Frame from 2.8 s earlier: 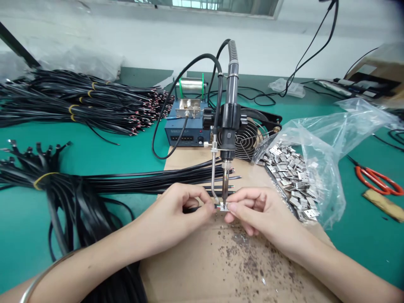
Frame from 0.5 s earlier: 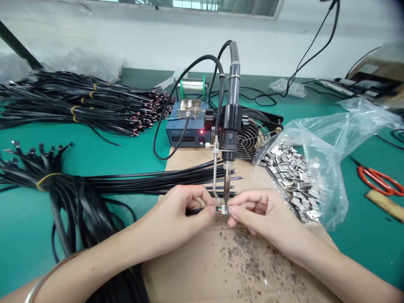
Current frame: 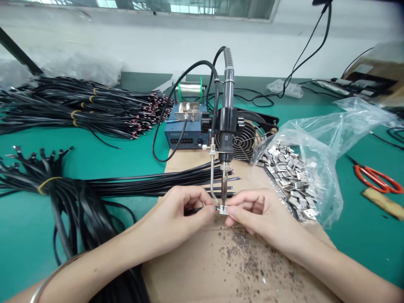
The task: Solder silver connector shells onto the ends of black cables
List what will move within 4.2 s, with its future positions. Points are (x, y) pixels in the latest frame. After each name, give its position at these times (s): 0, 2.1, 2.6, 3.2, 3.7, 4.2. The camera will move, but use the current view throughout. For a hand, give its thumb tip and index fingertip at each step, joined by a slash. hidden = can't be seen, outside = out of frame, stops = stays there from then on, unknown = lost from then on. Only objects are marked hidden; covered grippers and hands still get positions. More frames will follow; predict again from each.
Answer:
black cable with silver connector shell: (194, 210) hidden hidden (175, 286) (174, 298) (179, 294)

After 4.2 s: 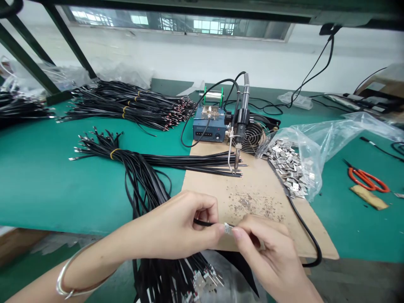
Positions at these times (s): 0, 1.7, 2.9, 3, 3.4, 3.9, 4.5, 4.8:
yellow cleaning sponge: (369, 197) (361, 184) (250, 177) (249, 175) (245, 170) (251, 174) stops
left hand: (224, 227)/(206, 232) (179, 174)/(180, 179) (190, 158)/(185, 161) stops
right hand: (234, 228)/(250, 258) (346, 185)/(344, 183) (245, 180)/(243, 184) (245, 180)/(241, 184) (235, 167)/(241, 178) (246, 174)/(244, 182) (248, 178)/(241, 181) (248, 177)/(242, 184)

